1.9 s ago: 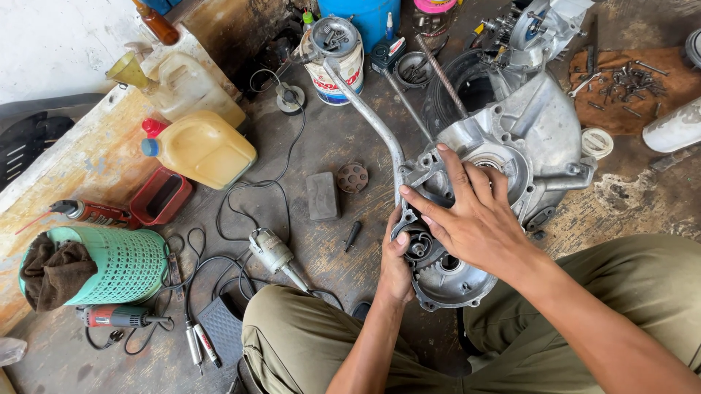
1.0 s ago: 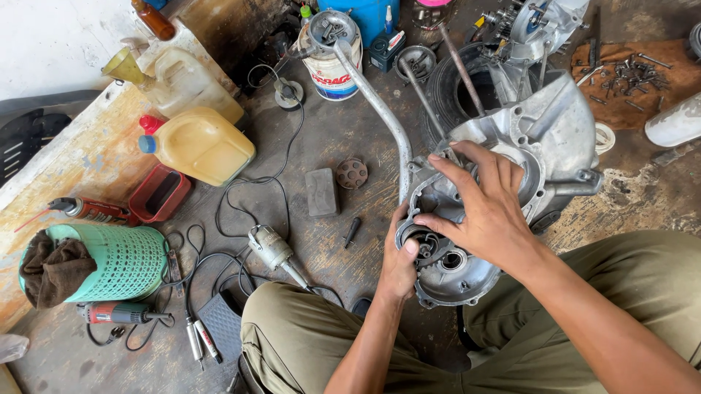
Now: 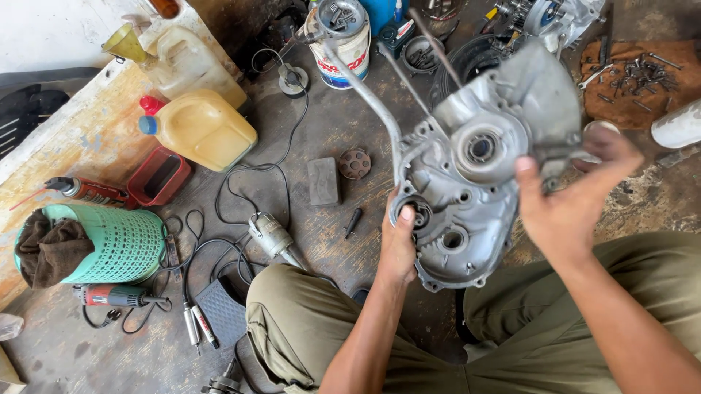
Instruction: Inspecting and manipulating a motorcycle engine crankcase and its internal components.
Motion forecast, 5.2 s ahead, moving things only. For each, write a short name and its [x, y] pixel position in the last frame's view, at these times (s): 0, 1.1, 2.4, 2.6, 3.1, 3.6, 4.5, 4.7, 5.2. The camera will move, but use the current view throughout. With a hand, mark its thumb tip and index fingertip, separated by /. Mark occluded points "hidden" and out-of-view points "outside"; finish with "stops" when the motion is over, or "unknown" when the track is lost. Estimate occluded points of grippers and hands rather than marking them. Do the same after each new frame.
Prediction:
silver engine crankcase half with kick-start lever: [482, 164] [494, 122] [499, 119] [505, 119] [520, 110] [516, 110] [514, 107] [519, 104] [536, 103]
left hand: [408, 212]/[409, 182] [385, 185]/[394, 161] [425, 204]/[403, 157] [428, 203]/[403, 155] [446, 211]/[426, 178] [432, 215]/[399, 177] [473, 209]/[420, 176] [456, 217]/[402, 187] [506, 241]/[466, 190]
right hand: [525, 155]/[597, 130] [500, 183]/[515, 142] [523, 182]/[530, 128] [524, 183]/[541, 125] [510, 184]/[564, 134] [505, 189]/[555, 141] [501, 189]/[554, 131] [504, 183]/[553, 128] [528, 173]/[575, 121]

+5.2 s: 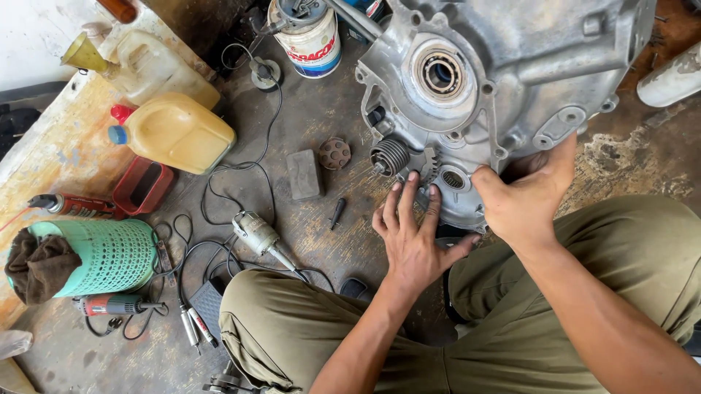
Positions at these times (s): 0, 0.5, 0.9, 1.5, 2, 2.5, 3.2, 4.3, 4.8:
silver engine crankcase half with kick-start lever: [493, 93] [492, 94] [481, 100] [497, 117] [487, 114] [478, 107] [475, 108] [432, 121] [398, 127]
left hand: [479, 237]/[435, 187] [363, 198]/[337, 175] [359, 194]/[388, 171] [375, 204]/[386, 183] [375, 204]/[385, 183] [418, 227]/[366, 203] [335, 193]/[341, 193] [357, 180]/[356, 173] [379, 196]/[324, 158]
right hand: [488, 168]/[528, 111] [493, 165]/[538, 98] [480, 178]/[520, 127] [472, 216]/[515, 181] [469, 213]/[511, 172] [479, 196]/[516, 145] [469, 193]/[510, 137] [443, 200]/[476, 159] [433, 210]/[464, 170]

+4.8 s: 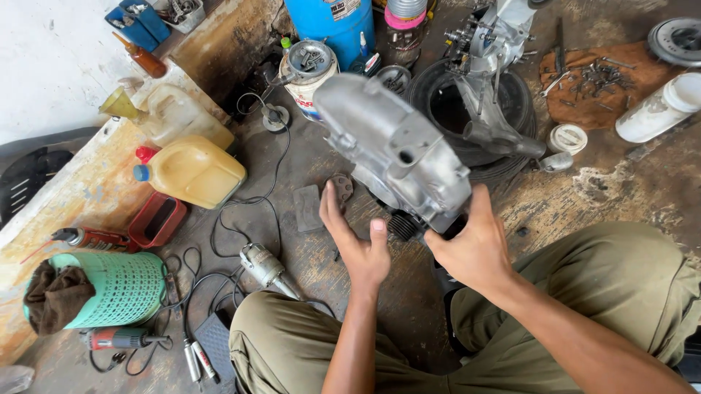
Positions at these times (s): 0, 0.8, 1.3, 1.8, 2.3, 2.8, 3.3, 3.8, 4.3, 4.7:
silver engine crankcase half with kick-start lever: [396, 159] [379, 211] [385, 214] [382, 224] [384, 228] [380, 231] [376, 237] [372, 239] [368, 247] [384, 245]
left hand: [379, 217]/[331, 185] [414, 222]/[347, 201] [380, 220]/[358, 210] [358, 236]/[358, 230] [324, 216]/[326, 194] [349, 226]/[335, 211] [349, 225]/[348, 230] [331, 233]/[350, 233] [339, 234]/[357, 231] [361, 230]/[377, 233]
right hand: [430, 232]/[457, 196] [430, 254]/[433, 214] [439, 252]/[441, 213] [438, 251]/[438, 216] [434, 252]/[435, 220] [434, 247]/[435, 222] [425, 249]/[434, 224] [418, 254]/[430, 235] [412, 296]/[410, 229] [411, 260]/[398, 259]

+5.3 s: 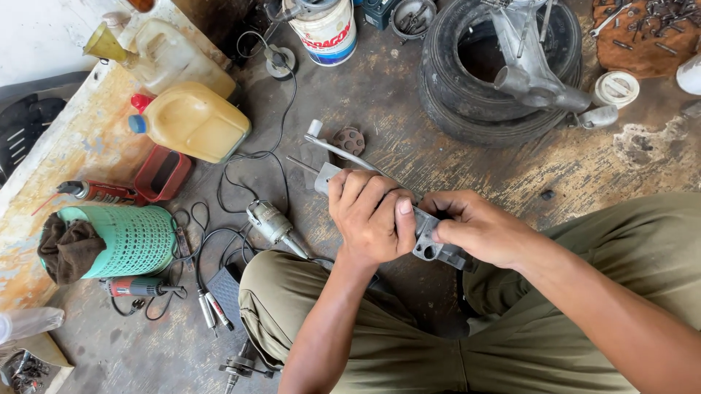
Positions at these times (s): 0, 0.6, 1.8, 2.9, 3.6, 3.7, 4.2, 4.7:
silver engine crankcase half with kick-start lever: [416, 222] [415, 224] [395, 236] [395, 183] [389, 190] [387, 191] [385, 188] [389, 198]
left hand: [405, 199]/[407, 207] [402, 200]/[404, 209] [339, 253]/[377, 239] [307, 205]/[320, 202] [296, 252]/[283, 221] [296, 253]/[282, 223] [298, 246]/[284, 217] [333, 254]/[320, 216]
right hand: [438, 236]/[425, 238] [435, 240]/[427, 242] [420, 213]/[430, 219] [498, 172]/[521, 167] [489, 183]/[502, 171] [487, 184]/[501, 172] [482, 181]/[492, 174] [483, 181]/[495, 191]

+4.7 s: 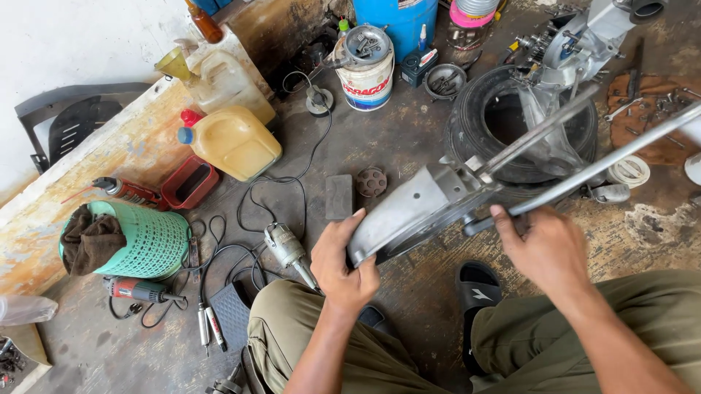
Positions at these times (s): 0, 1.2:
left hand: [373, 245]/[362, 213] [383, 216]/[354, 204]
right hand: [505, 207]/[515, 218] [484, 217]/[507, 214]

